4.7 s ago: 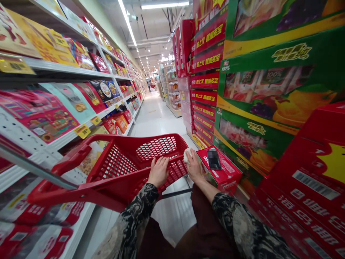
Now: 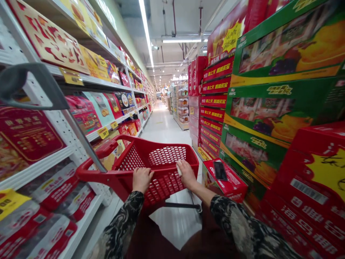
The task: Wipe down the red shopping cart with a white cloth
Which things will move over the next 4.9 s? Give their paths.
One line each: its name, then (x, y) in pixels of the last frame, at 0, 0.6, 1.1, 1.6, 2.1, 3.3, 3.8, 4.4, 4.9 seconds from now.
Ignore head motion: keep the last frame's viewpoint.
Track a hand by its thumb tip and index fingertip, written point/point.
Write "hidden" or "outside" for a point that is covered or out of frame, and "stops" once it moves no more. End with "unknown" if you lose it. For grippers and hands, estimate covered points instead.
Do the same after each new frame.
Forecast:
white cloth: (179, 169) (177, 170) (188, 164) (173, 165) (160, 170) (137, 171) (163, 171) (144, 171) (116, 154)
red shopping cart: (148, 169) (151, 172) (154, 169) (155, 168) (152, 171) (152, 172) (153, 172) (158, 171) (161, 171)
left hand: (153, 171)/(151, 173) (156, 171)/(154, 171) (158, 175)/(160, 167) (174, 161)/(176, 160) (163, 173)/(166, 166) (135, 175)/(141, 167) (163, 174)/(169, 168) (145, 174)/(151, 167) (117, 156)/(123, 149)
right hand: (183, 171)/(177, 163) (180, 173)/(175, 163) (191, 169)/(186, 160) (174, 164)/(172, 162) (180, 173)/(178, 163) (185, 178)/(179, 165) (185, 178)/(179, 166) (188, 177)/(181, 166) (189, 175)/(182, 165)

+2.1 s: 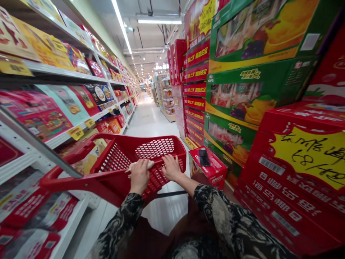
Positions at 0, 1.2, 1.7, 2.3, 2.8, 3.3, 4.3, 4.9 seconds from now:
white cloth: (141, 166) (116, 171) (145, 166) (124, 170) (81, 157) (81, 174) (137, 159) (180, 151)
red shopping cart: (134, 168) (133, 170) (134, 169) (140, 168) (144, 167) (144, 168) (132, 169) (133, 171)
left hand: (146, 168)/(148, 161) (113, 175)/(120, 166) (146, 170)/(152, 163) (125, 173)/(132, 164) (83, 159)/(91, 151) (88, 176)/(99, 168) (122, 169)/(124, 162) (121, 169)/(122, 169)
right hand: (163, 166)/(161, 157) (169, 170)/(163, 159) (169, 170)/(163, 159) (172, 169)/(164, 159) (174, 167)/(166, 158) (176, 165)/(167, 158) (138, 166)/(132, 161) (183, 156)/(177, 151)

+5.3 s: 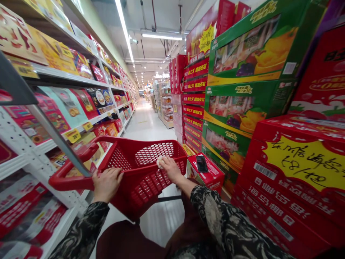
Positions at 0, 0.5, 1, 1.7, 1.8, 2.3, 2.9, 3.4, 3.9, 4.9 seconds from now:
white cloth: (161, 163) (171, 156) (174, 155) (173, 156) (179, 154) (164, 159) (154, 159) (174, 157) (176, 169) (168, 163)
red shopping cart: (135, 173) (135, 169) (134, 169) (132, 172) (133, 172) (136, 170) (139, 164) stops
left hand: (122, 172)/(121, 171) (126, 168)/(123, 169) (126, 169)/(123, 169) (124, 172)/(122, 172) (125, 171)/(122, 172) (124, 170)/(124, 170) (127, 165)/(125, 166) (128, 163)/(127, 164) (125, 163)/(124, 164) (152, 164)/(153, 158)
right hand: (164, 166)/(159, 163) (173, 161)/(168, 156) (177, 159)/(173, 154) (177, 161)/(172, 156) (181, 160)/(177, 154) (170, 163)/(164, 158) (159, 163)/(153, 161) (178, 162)/(172, 159) (181, 175)/(174, 171) (172, 169)/(166, 163)

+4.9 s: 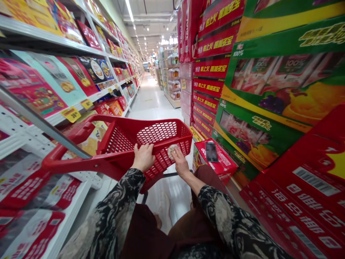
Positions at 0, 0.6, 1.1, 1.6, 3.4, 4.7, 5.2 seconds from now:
white cloth: (172, 152) (182, 145) (179, 153) (184, 142) (216, 136) (181, 150) (179, 159)
red shopping cart: (139, 151) (135, 150) (135, 148) (134, 148) (141, 138) (144, 142) (142, 148)
left hand: (153, 154)/(154, 146) (149, 152)/(150, 149) (155, 152)/(157, 148) (156, 149)/(158, 146) (169, 145)/(169, 144) (166, 145)/(169, 142) (149, 157)/(154, 145)
right hand: (178, 158)/(170, 152) (184, 154)/(178, 146) (181, 161)/(176, 155) (187, 152)/(181, 143) (217, 147)/(212, 134) (187, 154)/(181, 147) (181, 163)/(175, 160)

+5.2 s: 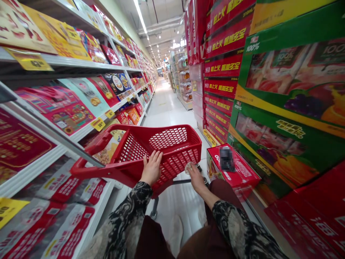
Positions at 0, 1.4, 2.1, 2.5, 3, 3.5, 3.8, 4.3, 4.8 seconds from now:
white cloth: (189, 168) (169, 170) (156, 172) (160, 178) (157, 181) (158, 164) (168, 173) (183, 167) (190, 152)
red shopping cart: (151, 157) (143, 161) stops
left hand: (158, 166)/(162, 154) (153, 167)/(159, 157) (135, 171)/(141, 161) (136, 171)/(143, 160) (136, 171)/(144, 161) (136, 171)/(144, 161) (135, 172)/(143, 162) (159, 170)/(165, 157) (165, 170)/(169, 155)
right hand: (192, 172)/(186, 168) (171, 175)/(166, 172) (156, 178)/(151, 176) (160, 182)/(156, 180) (156, 189)/(152, 187) (159, 173)/(154, 171) (169, 178)/(163, 177) (184, 171)/(178, 168) (195, 160)/(188, 151)

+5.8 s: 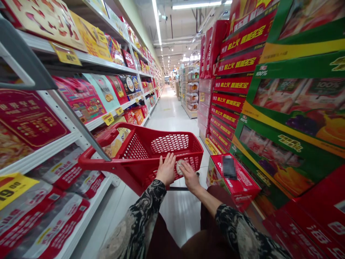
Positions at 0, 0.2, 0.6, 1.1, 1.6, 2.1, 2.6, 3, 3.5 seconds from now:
white cloth: (181, 167) (197, 147) (178, 155) (197, 151) (180, 152) (171, 161) (173, 162) (170, 164) (139, 170)
red shopping cart: (151, 157) (151, 158) (150, 159) (152, 160) (154, 157) (151, 159) (153, 161) (155, 163) (163, 163)
left hand: (172, 169)/(174, 156) (162, 168)/(163, 155) (162, 170)/(163, 156) (163, 169)/(164, 156) (177, 162)/(178, 150) (169, 161)/(172, 155) (169, 164)/(175, 157) (167, 166)/(171, 160) (134, 173)/(145, 168)
right hand: (188, 170)/(180, 164) (200, 155)/(195, 146) (179, 158)/(174, 154) (198, 155)/(194, 149) (180, 159)/(178, 145) (186, 162)/(183, 153) (191, 167)/(186, 155) (194, 169)/(190, 156) (199, 166)/(193, 156)

